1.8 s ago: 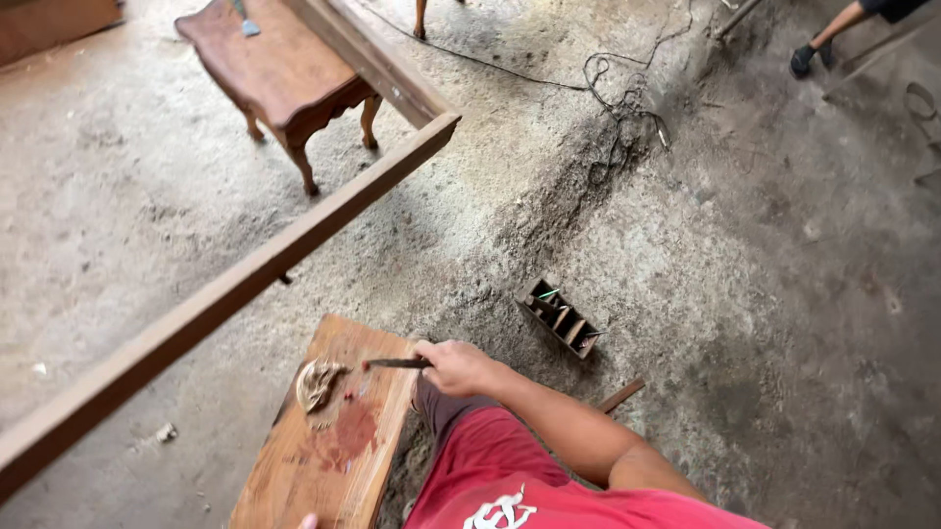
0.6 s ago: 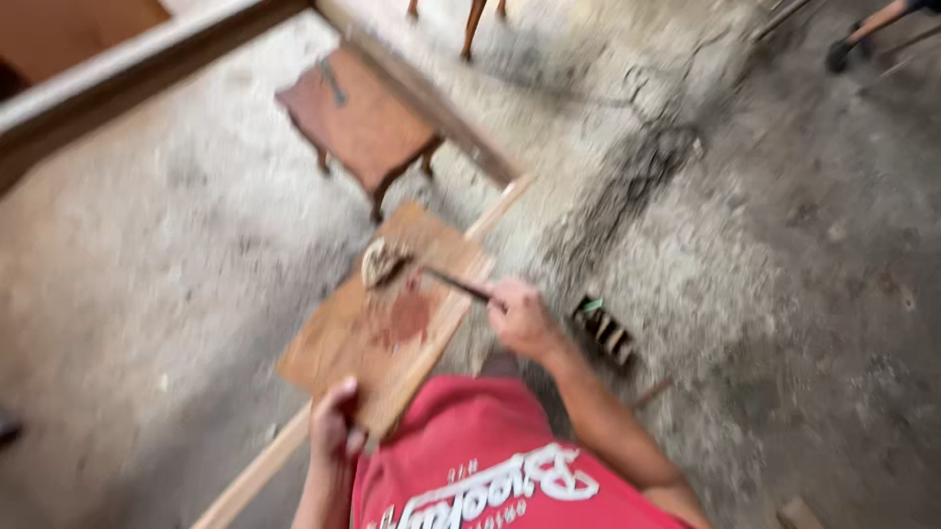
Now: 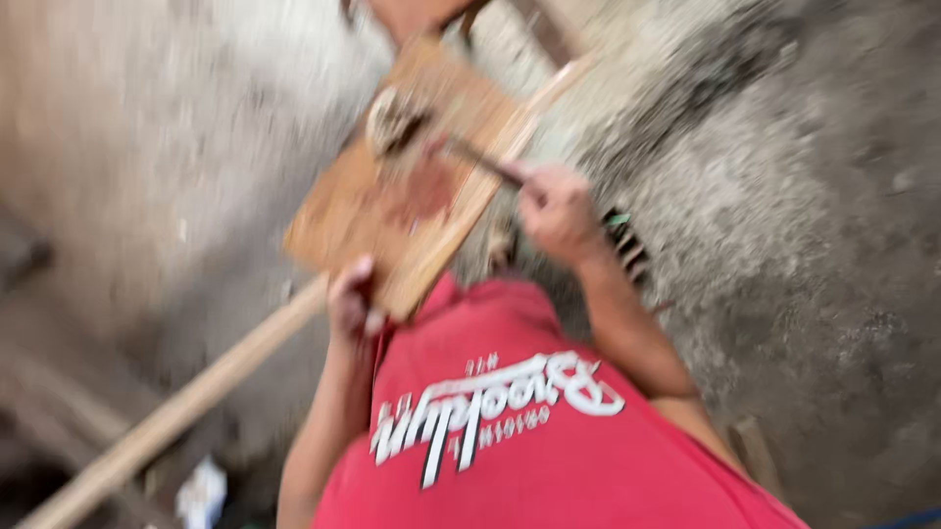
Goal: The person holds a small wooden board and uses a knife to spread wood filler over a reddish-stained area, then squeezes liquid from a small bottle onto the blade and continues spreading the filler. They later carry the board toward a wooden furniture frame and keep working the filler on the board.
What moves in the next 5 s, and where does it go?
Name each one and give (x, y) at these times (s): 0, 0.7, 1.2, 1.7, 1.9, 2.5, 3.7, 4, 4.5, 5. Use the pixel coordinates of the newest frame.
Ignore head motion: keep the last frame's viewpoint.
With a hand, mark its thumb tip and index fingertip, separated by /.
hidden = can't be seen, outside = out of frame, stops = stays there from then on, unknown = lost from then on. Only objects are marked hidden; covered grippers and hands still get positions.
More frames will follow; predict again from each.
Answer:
small stained wooden board: (407, 179) (418, 181) (420, 182) (427, 184) (430, 182) (412, 196) (417, 199) (433, 200) stops
dark-bladed knife: (497, 169) (478, 193) (481, 157) (519, 145) (499, 172) (478, 178) (492, 165) (491, 178) (493, 170) (506, 160)
left hand: (369, 264)/(374, 242) (382, 270)/(371, 238) (383, 269)/(375, 237) (383, 270)/(376, 238) (382, 270)/(374, 239) (376, 263)/(367, 235) (380, 259)/(373, 235) (390, 257)/(387, 233) stops
right hand: (528, 190)/(513, 167) (500, 209)/(486, 184) (510, 168)/(496, 152) (541, 160)/(526, 142) (515, 189)/(499, 167) (513, 180)/(492, 164) (498, 189)/(490, 190) (498, 190)/(492, 174) (501, 198)/(494, 183) (505, 187)/(498, 174)

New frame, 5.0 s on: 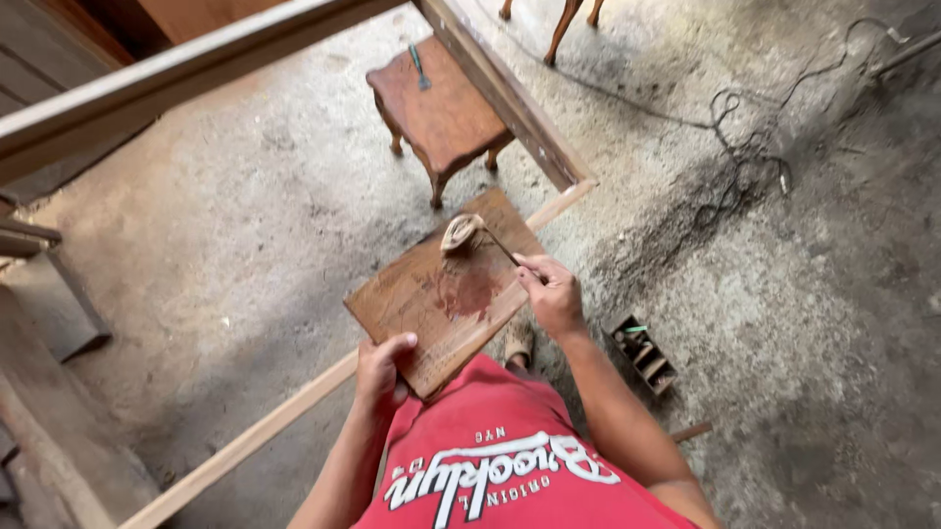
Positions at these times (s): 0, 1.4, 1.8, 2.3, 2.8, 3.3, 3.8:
dark-bladed knife: (513, 259) (489, 289) (501, 286) (513, 267) (529, 261) (514, 277) (504, 278)

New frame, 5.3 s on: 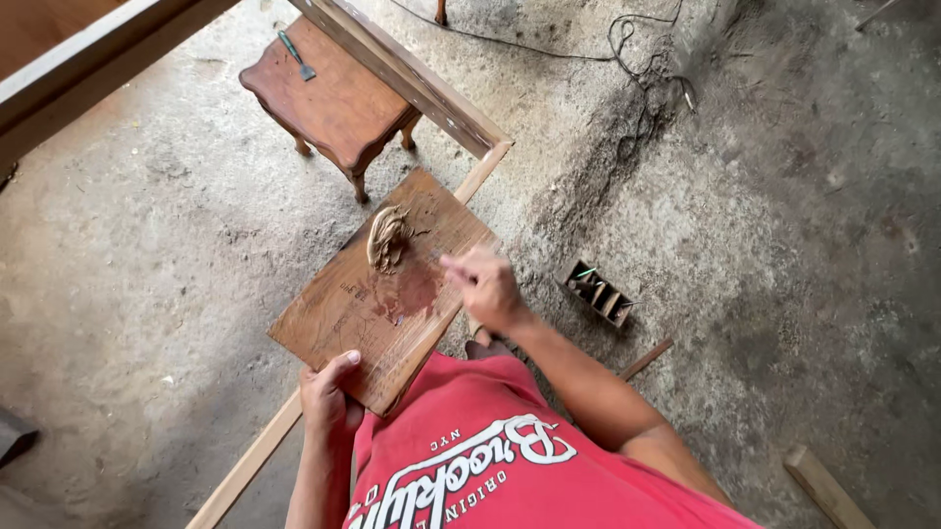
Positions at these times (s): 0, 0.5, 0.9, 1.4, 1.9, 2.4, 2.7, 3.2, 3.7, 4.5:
dark-bladed knife: (443, 270) (437, 259) (444, 260) (438, 262) (446, 264) (434, 268) (459, 243) (460, 248) (419, 291) (452, 249)
right hand: (454, 272)/(447, 260) (454, 273)/(444, 260) (455, 268)/(446, 256) (452, 265)/(440, 255) (458, 266)/(449, 254) (458, 267)/(446, 258) (478, 260)/(464, 247) (481, 263)/(471, 248) (440, 299)/(429, 279) (463, 252)/(447, 244)

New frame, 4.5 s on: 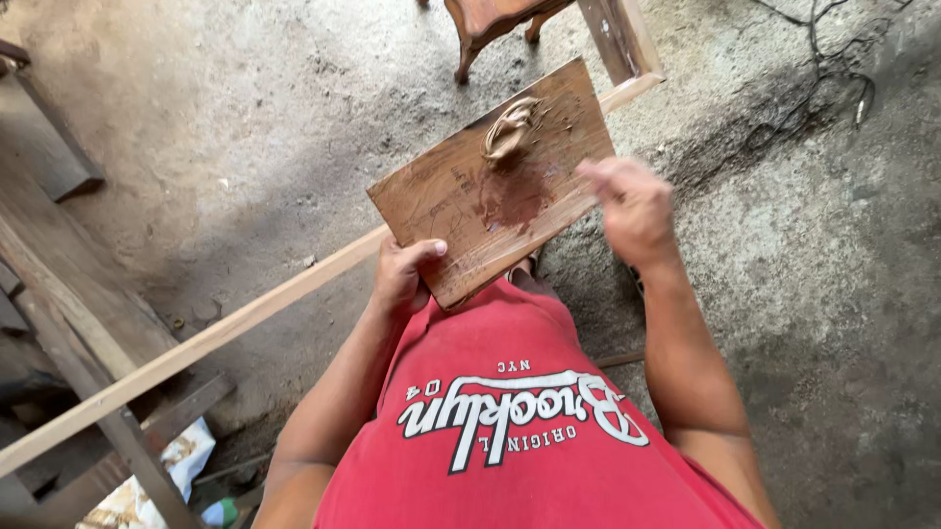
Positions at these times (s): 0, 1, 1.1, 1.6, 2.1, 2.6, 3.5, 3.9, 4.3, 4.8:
small stained wooden board: (493, 184) (503, 180) (505, 180) (506, 185) (501, 185) (498, 186) (500, 185) (512, 186) (514, 181) (494, 181)
dark-bladed knife: (576, 172) (598, 142) (586, 149) (606, 146) (537, 203) (570, 170) (589, 161) (564, 186) (586, 184) (531, 202)
right hand: (585, 181)/(574, 164) (616, 164)/(605, 143) (611, 165)/(599, 145) (629, 163)/(609, 154) (555, 216)/(550, 198) (600, 187)/(584, 170) (586, 200)/(580, 178) (593, 204)/(581, 182) (613, 205)/(605, 183) (552, 217)/(544, 198)

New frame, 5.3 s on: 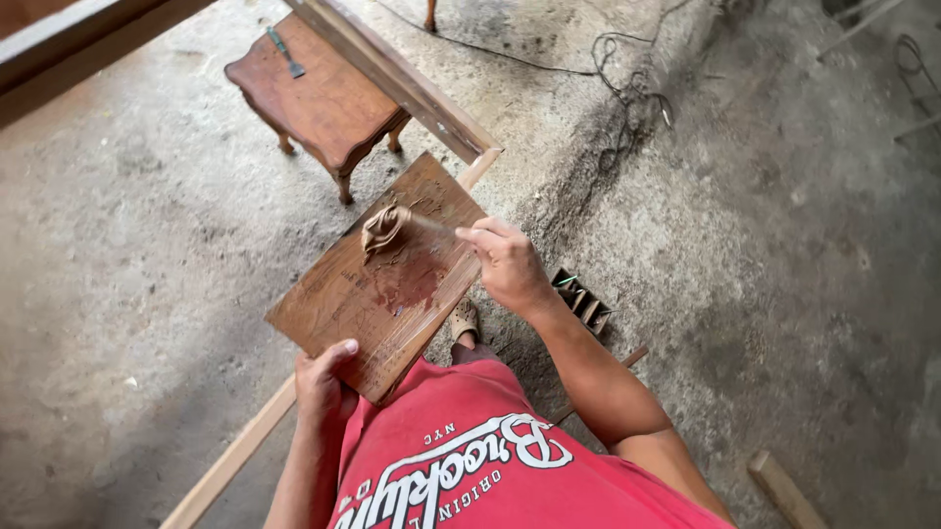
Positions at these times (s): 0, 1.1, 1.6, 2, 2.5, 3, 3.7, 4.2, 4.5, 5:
small stained wooden board: (381, 278) (387, 277) (388, 274) (381, 281) (351, 271) (346, 266) (360, 269) (330, 260) (336, 269) (349, 277)
dark-bladed knife: (445, 231) (439, 253) (453, 249) (445, 255) (492, 233) (445, 267) (459, 247) (484, 244) (467, 274) (425, 260)
left hand: (350, 345)/(345, 320) (353, 347)/(349, 320) (353, 348)/(348, 321) (348, 355)/(342, 327) (316, 355)/(319, 329) (310, 355)/(316, 325) (315, 362)/(325, 330) (293, 365)/(295, 333) (302, 369)/(288, 330) (315, 369)/(303, 330)
right hand: (462, 254)/(449, 243) (464, 271)/(450, 264) (473, 267)/(461, 250) (467, 271)/(454, 256) (510, 260)/(505, 242) (456, 293)/(452, 269) (473, 261)/(460, 259) (509, 257)/(498, 240) (490, 279)/(477, 263) (451, 273)/(438, 258)

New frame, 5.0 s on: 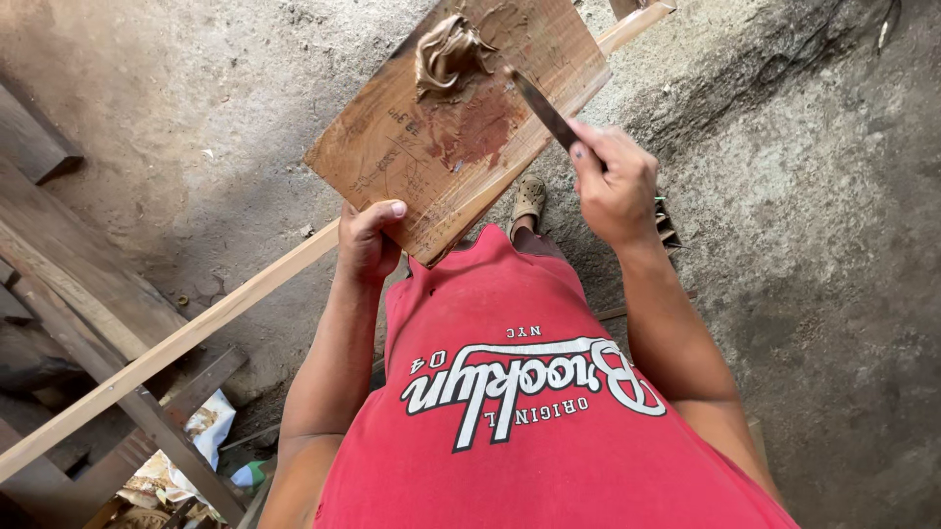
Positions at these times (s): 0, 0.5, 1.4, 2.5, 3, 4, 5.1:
small stained wooden board: (460, 115) (481, 125) (489, 130) (498, 133) (577, 108) outside outside
dark-bladed knife: (556, 123) (523, 136) (556, 121) (581, 139) (648, 102) outside outside
left hand: (398, 208)/(393, 160) (427, 216)/(424, 172) (440, 214)/(436, 175) (448, 205)/(447, 169) (534, 175)/(526, 138) outside outside
right hand: (580, 150)/(572, 125) (551, 141)/(541, 124) (593, 137)/(578, 121) (590, 166)/(582, 146) (671, 138)/(653, 118) outside outside

